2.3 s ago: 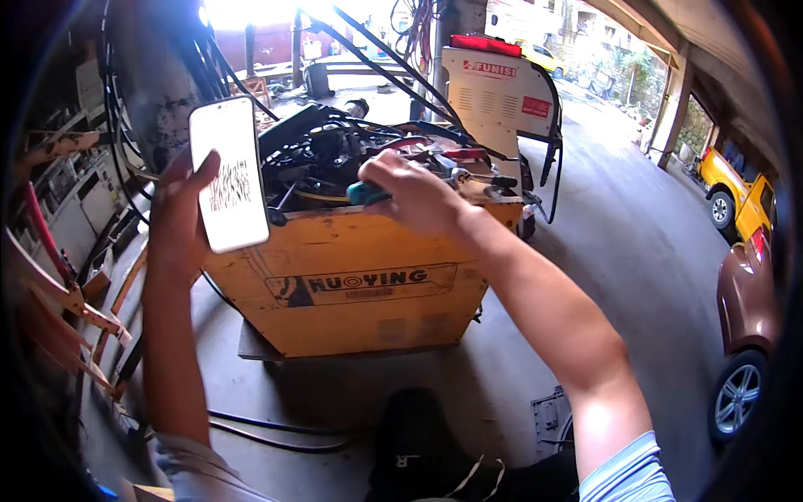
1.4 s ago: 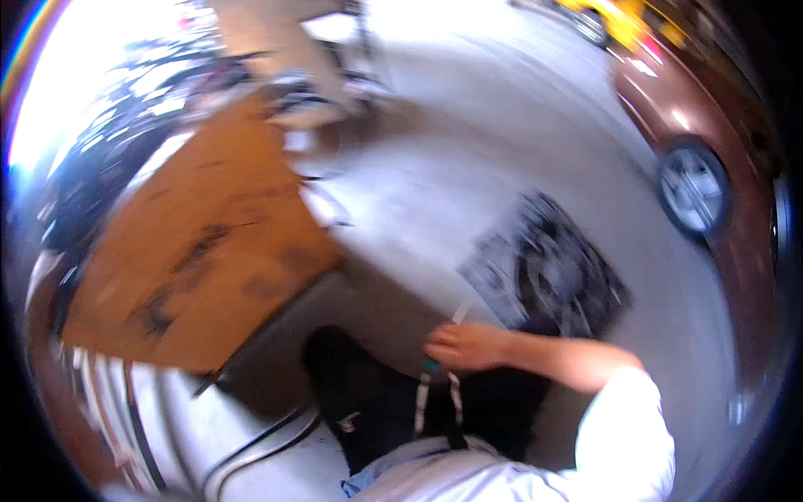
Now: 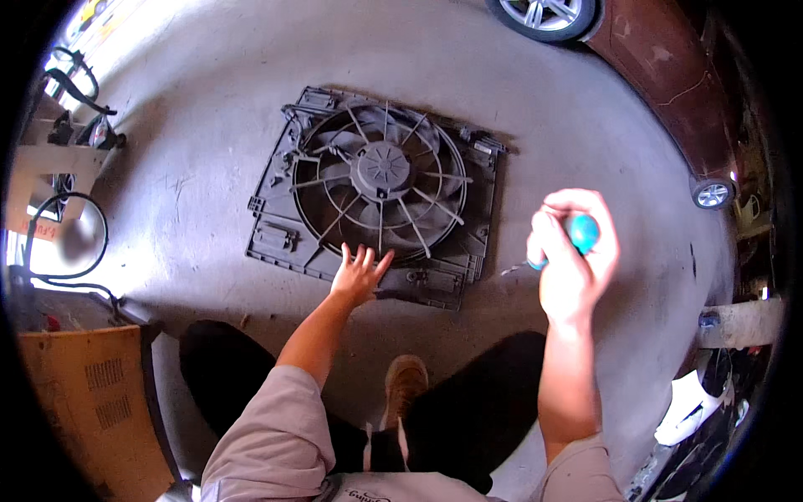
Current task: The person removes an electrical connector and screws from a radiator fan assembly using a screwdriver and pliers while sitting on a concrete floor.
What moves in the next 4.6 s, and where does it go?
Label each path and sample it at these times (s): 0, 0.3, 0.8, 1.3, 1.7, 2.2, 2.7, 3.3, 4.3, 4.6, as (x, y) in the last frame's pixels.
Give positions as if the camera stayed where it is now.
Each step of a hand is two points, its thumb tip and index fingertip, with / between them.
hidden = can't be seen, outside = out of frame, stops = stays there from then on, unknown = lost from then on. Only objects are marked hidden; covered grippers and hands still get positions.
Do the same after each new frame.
teal-handled screwdriver: (552, 251) (544, 274) (488, 234) (435, 147) (376, 192) hidden hidden hidden (335, 334) (335, 334)
black-handled socket driver: hidden hidden hidden hidden hidden hidden hidden hidden (314, 237) (301, 251)
left hand: (374, 287)/(389, 250) (374, 287)/(390, 251) (383, 245)/(365, 221) (390, 246)/(381, 236) (150, 122)/(151, 129) unknown
right hand: (535, 211)/(549, 203) (514, 249)/(531, 242) (490, 183)/(500, 194) (409, 143)/(428, 149) (363, 185)/(377, 188) (321, 309)/(318, 295) (345, 304)/(344, 291) (331, 308)/(328, 294) (317, 259)/(323, 233) (309, 275)/(317, 264)

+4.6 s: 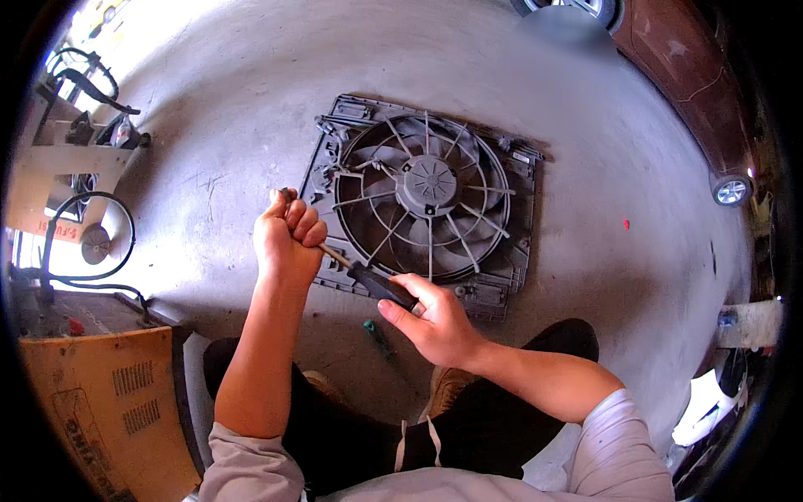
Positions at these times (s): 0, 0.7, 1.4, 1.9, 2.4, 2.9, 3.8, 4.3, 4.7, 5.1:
black-handled socket driver: (364, 276) (419, 230) (393, 243) (387, 250) (425, 191) (418, 202) (317, 201) (337, 202) (458, 184) (461, 191)
long silver socket: hidden (298, 226) (323, 242) (325, 249) (335, 271) (330, 271) (284, 225) (295, 222) (258, 241) (268, 190)
short socket bit: (289, 195) (304, 199) (316, 207) (319, 211) (410, 182) (428, 208) stops
left hand: (267, 187)/(281, 195) (284, 189)/(312, 184) (293, 192)/(326, 184) (294, 199)/(325, 195) (330, 212)/(337, 223) (330, 231)/(338, 235) (276, 194)/(283, 197) (286, 185)/(289, 188) (249, 206)/(253, 209) (255, 148)/(264, 150)
right hand: (383, 307)/(387, 292) (453, 261)/(453, 222) (431, 271)/(432, 233) (406, 280)/(412, 244) (454, 198)/(461, 189) (452, 200)/(458, 191) (446, 194)/(452, 187) (459, 210)/(458, 189) (446, 202)/(426, 203) (436, 211)/(430, 207)

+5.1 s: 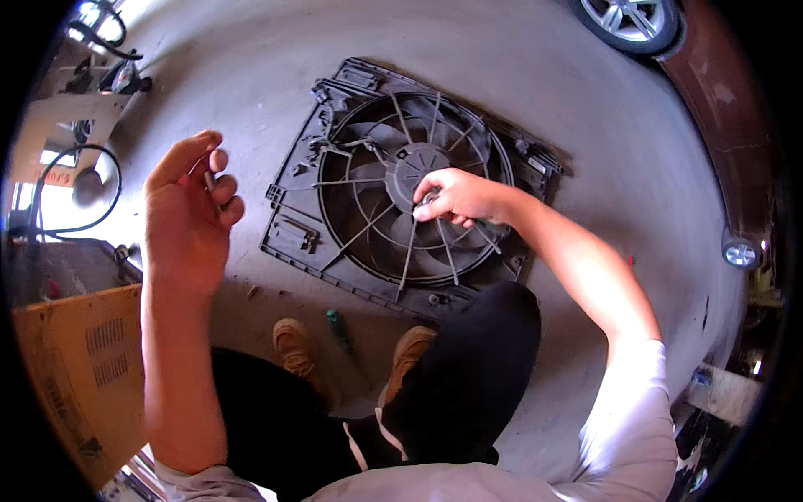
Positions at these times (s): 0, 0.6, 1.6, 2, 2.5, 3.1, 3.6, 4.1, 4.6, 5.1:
black-handled socket driver: (449, 210) (445, 203) (434, 208) (429, 203) (440, 204) (436, 202) (430, 203) (435, 201) (434, 198) (429, 201)
long silver socket: (212, 188) (211, 134) (204, 137) (221, 139) (258, 140) (270, 144) (271, 151) hidden hidden hidden
left hand: (200, 140)/(213, 139) (227, 98)/(233, 98) (219, 101)/(225, 100) (235, 97)/(245, 95) (283, 89)/(287, 96) (288, 93)/(293, 97) (294, 99)/(298, 103) (378, 158)/(380, 170) (428, 216)/(430, 190) (423, 210)/(419, 196)
right hand: (422, 217)/(418, 208) (438, 208)/(451, 205) (429, 208)/(449, 200) (427, 211)/(437, 193) (455, 212)/(458, 199) (445, 206)/(452, 195) (428, 212)/(434, 190) (440, 209)/(439, 191) (434, 203)/(440, 191) (428, 208)/(435, 194)

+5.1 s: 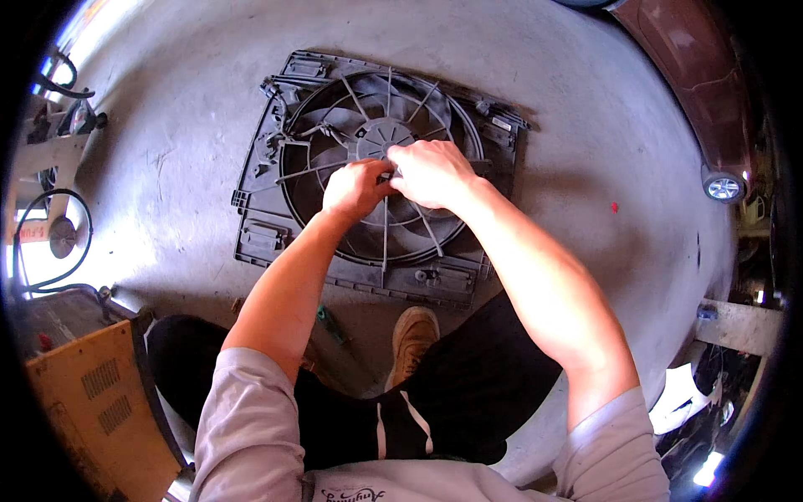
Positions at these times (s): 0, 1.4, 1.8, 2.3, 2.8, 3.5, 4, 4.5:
black-handled socket driver: (398, 173) (407, 172) (404, 173) (411, 172) (412, 169) (406, 168) (417, 168) (420, 164)
left hand: (393, 184)/(388, 171) (419, 204)/(436, 219) (389, 173)/(407, 189) (395, 167)/(413, 176) (260, 242)/(258, 232) (309, 214)/(309, 212) (400, 196)/(390, 181) (400, 189)/(391, 188)
right hand: (398, 180)/(403, 165) (395, 185)/(397, 167) (401, 190)/(408, 170) (402, 187)/(422, 170) (402, 176)/(420, 150) (410, 175)/(410, 158) (420, 176)/(423, 157) (424, 172)/(428, 153)

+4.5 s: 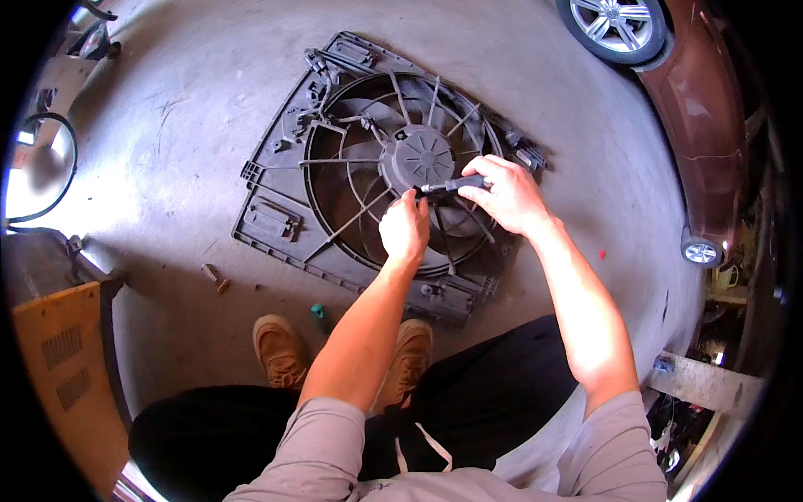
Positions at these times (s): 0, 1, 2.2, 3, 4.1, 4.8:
black-handled socket driver: (462, 183) (437, 125) (418, 124) stops
short socket bit: (427, 190) (405, 134) stops
small metal screw: (415, 195) (388, 197) hidden (161, 99) (153, 110) (145, 116)
left hand: (422, 200)/(411, 197) (376, 190)/(371, 190) (189, 36)/(192, 41) (144, 72)/(154, 62) (142, 81)/(158, 70) (132, 84)/(146, 75)
right hand: (465, 192)/(471, 174) (430, 130)/(440, 117) (411, 121)/(431, 116) (423, 125)/(439, 113) (425, 128)/(432, 114) (423, 126)/(434, 109)

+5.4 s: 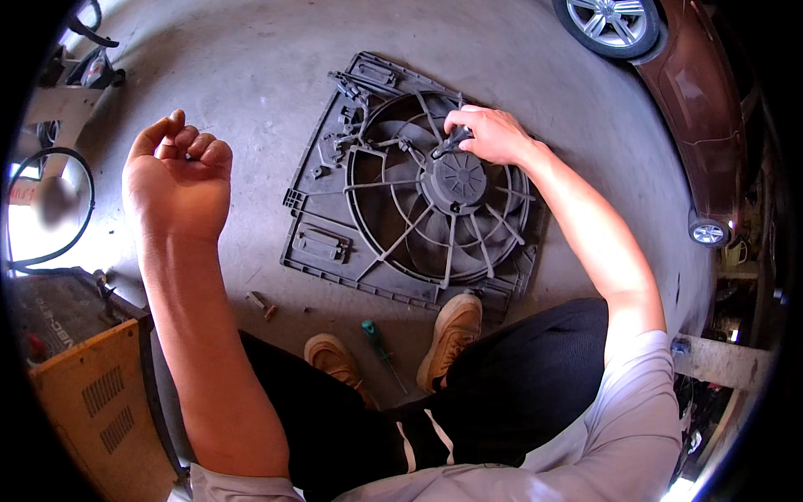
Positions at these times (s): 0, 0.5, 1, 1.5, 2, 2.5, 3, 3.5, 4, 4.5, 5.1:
black-handled socket driver: (455, 139) (457, 141) (457, 140) (459, 139) (456, 138) (459, 142) (457, 140) (457, 138) (473, 129) (503, 139) (513, 163)
short socket bit: (437, 154) (438, 155) (439, 154) (440, 154) (435, 153) (439, 154) (438, 154) (439, 153) (441, 150) (470, 148) (493, 170)
left hand: (168, 124)/(184, 111) (166, 125)/(181, 112) (171, 124)/(187, 114) (178, 119)/(195, 109) (179, 118)/(195, 109) (180, 117)/(198, 110) (184, 115)/(202, 109) (197, 112)/(215, 107) (289, 99)/(294, 105) (423, 157)/(424, 152) (427, 149)/(423, 144)
right hand: (454, 141)/(461, 131) (458, 146)/(460, 128) (456, 146)/(461, 132) (455, 148)/(461, 128) (459, 144)/(466, 133) (459, 148)/(462, 133) (465, 149)/(461, 136) (459, 142)/(459, 128) (475, 137)/(476, 122) (505, 145)/(509, 133) (512, 168)/(517, 157)

